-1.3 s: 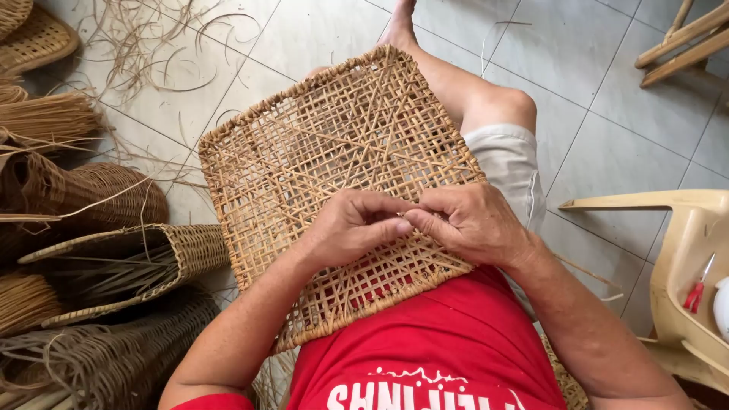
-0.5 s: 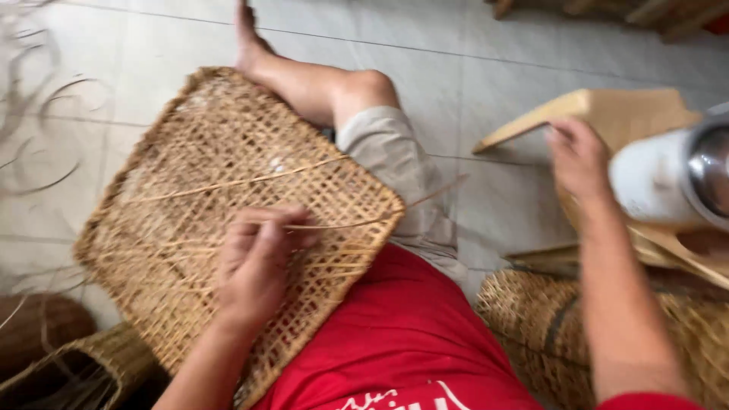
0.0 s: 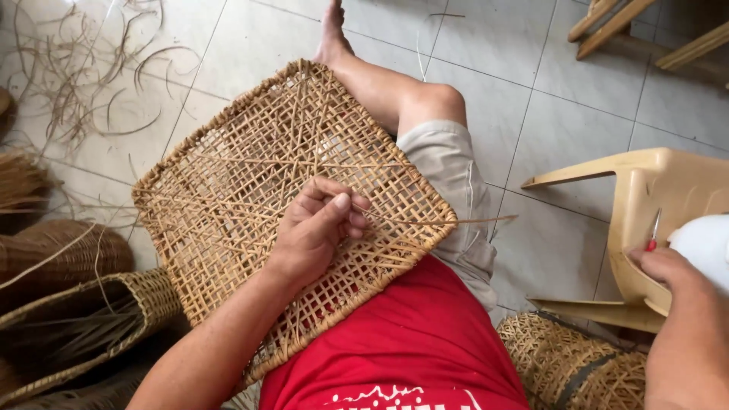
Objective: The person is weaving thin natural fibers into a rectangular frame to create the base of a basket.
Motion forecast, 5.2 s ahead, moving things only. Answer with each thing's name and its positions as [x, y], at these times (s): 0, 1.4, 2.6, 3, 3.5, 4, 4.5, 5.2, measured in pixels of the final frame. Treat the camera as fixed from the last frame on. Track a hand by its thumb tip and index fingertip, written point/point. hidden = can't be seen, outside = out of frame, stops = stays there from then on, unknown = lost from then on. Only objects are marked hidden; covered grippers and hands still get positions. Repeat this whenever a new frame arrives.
rectangular woven rattan frame: [290, 211] [279, 213] [258, 222] [267, 225] [267, 219] [267, 217] [271, 214] [291, 215]
red-handled scissors: [653, 237] [635, 227] [422, 286] [439, 271] [416, 269] [421, 268] [592, 190] [638, 239]
long thin rattan strand: [421, 222] [417, 232] [412, 238] [408, 234] [423, 232] [424, 234] [421, 232] [403, 205]
left hand: [345, 199]/[345, 196] [380, 227]/[386, 215] [393, 274]/[398, 268] [376, 228]/[373, 226] [403, 249]/[405, 236] [406, 255]/[407, 248] [391, 241]/[396, 232] [346, 191]/[341, 194]
right hand: [627, 253]/[645, 257] [638, 242]/[641, 238] [435, 308]/[427, 305] [435, 291]/[437, 283] [412, 300]/[432, 289] [416, 302]/[444, 289] [578, 213]/[580, 208] [628, 252]/[645, 263]

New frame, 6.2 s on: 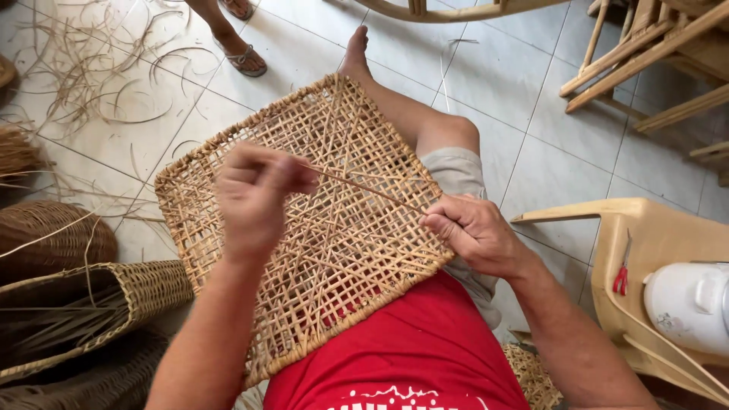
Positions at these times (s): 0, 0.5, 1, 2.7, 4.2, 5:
rectangular woven rattan frame: [303, 219] [298, 229] [300, 233] [311, 227] [311, 227] [317, 219]
long thin rattan strand: [370, 190] [271, 192] [286, 165] [602, 150] [488, 230] [423, 251]
right hand: [428, 215]/[423, 227] [414, 204]/[413, 222] [412, 204]/[414, 219] [569, 197]/[561, 183] [510, 258]/[509, 259] [433, 249]/[433, 247]

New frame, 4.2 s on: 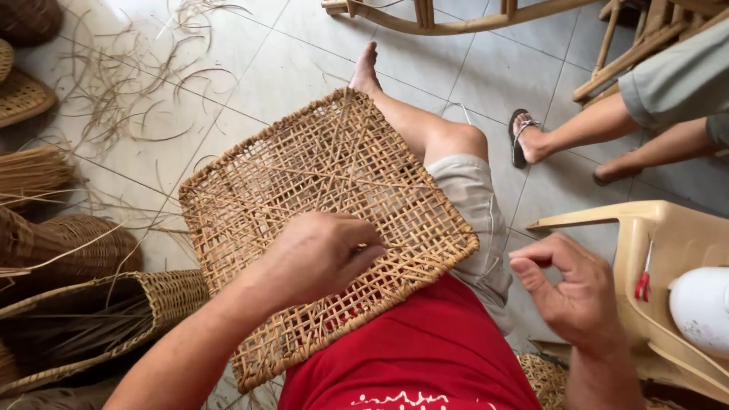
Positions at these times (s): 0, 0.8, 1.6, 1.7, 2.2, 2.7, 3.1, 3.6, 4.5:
rectangular woven rattan frame: [321, 233] [329, 223] [330, 219] [330, 218] [331, 220] [332, 219] [335, 220] [336, 223] [337, 242]
long thin rattan strand: [492, 233] [428, 253] [438, 260] [440, 257] [449, 253] [442, 246] [445, 254] [443, 254] hidden
left hand: [386, 249]/[374, 256] [415, 265]/[425, 255] [438, 269]/[445, 246] [437, 268]/[445, 247] [435, 265]/[449, 245] [435, 261]/[440, 245] [444, 264]/[442, 248] [433, 257]/[431, 251] [215, 244]/[185, 221]
right hand: [517, 263]/[517, 264] [439, 252]/[439, 250] [438, 252]/[454, 257] [439, 250]/[456, 255] [441, 252]/[467, 254] [440, 249]/[445, 246] [445, 253]/[448, 255] [452, 240]/[470, 241] [476, 240]/[479, 249]

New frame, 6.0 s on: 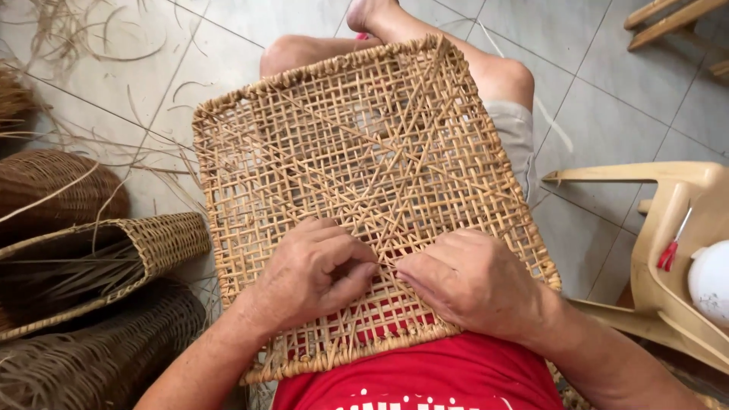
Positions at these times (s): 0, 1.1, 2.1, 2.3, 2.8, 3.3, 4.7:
rectangular woven rattan frame: [362, 211] [383, 243] [382, 230] [369, 244] [345, 251] [339, 253] [347, 243]
red-handled scissors: [671, 247] [671, 247] [645, 255] [654, 247] [477, 274] [452, 286] [452, 253]
long thin rattan strand: [385, 266] [446, 262] [495, 251] [479, 235] [510, 262] [502, 264] [452, 262]
left hand: [374, 265]/[366, 266] [392, 200]/[402, 213] [443, 250]/[467, 217] [432, 224]/[444, 211] [448, 294]/[465, 283] [431, 278]/[442, 266] [440, 263]/[433, 256]
right hand: [399, 272]/[405, 269] [572, 242]/[566, 211] [635, 254]/[647, 276] [645, 257]/[644, 253] [458, 295]/[474, 255] [460, 311]/[443, 303] [451, 285]/[468, 264]

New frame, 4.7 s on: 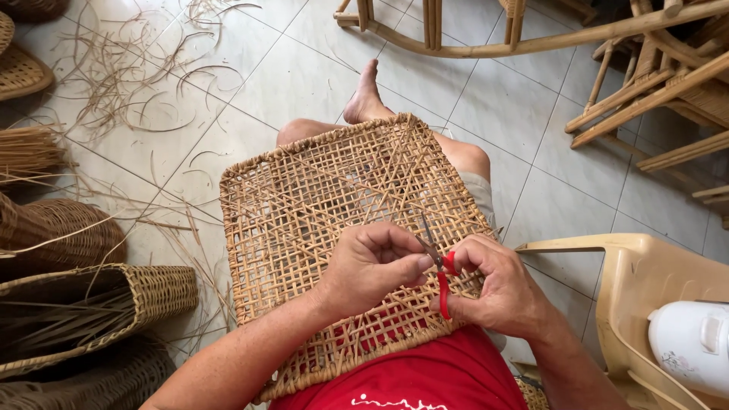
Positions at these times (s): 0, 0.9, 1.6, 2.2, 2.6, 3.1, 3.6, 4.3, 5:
rectangular woven rattan frame: [355, 253] [367, 249] [380, 246] [364, 243] [347, 241] [350, 237] stops
red-handled scissors: [441, 269] [622, 272] [628, 309] [601, 296] stops
long thin rattan strand: [439, 263] [454, 291] [492, 267] [456, 286] [431, 278] [431, 280] [434, 282] [433, 284] [431, 292]
left hand: [429, 264]/[424, 260] [435, 287]/[433, 282] [451, 307]/[454, 302] [448, 302]/[449, 293] [429, 288]/[429, 282] [432, 312]/[438, 286] [438, 312]/[438, 290] [431, 303]/[437, 287] [431, 313]/[434, 297]
right hand: [443, 297]/[455, 276] [608, 279]/[619, 301] [616, 315]/[629, 340] [474, 305]/[458, 281] [444, 283]/[432, 274] [445, 289]/[433, 277] [445, 295]/[438, 283] [441, 295]/[436, 284] [444, 296]/[448, 301]

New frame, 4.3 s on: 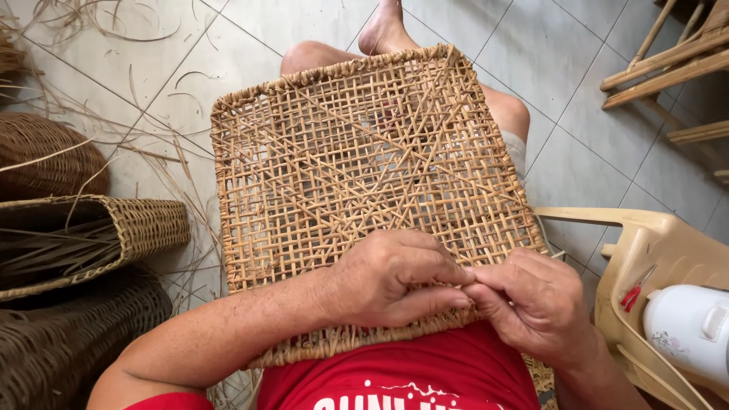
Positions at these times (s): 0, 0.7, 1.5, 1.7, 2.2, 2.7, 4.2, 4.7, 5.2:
rectangular woven rattan frame: [370, 207] [370, 209] [360, 216] [362, 217] [357, 215] [363, 212] stops
long thin rattan strand: [469, 285] [465, 293] [535, 199] [535, 199] [535, 199] hidden hidden [522, 199] [532, 312]
left hand: [464, 305]/[470, 284] [462, 318]/[464, 293] [408, 200]/[399, 169] [412, 199]/[404, 166] [413, 192]/[404, 162] [367, 179]/[363, 125] [442, 294]/[431, 283] [418, 255]/[408, 269] [437, 287]/[432, 287]
right hand: [470, 289]/[464, 274] [473, 289]/[475, 294] [523, 244]/[526, 207] [517, 234]/[532, 187] [502, 251]/[517, 190] [512, 252]/[509, 192] [433, 295]/[419, 228] [462, 322]/[441, 294] [464, 308]/[450, 288]

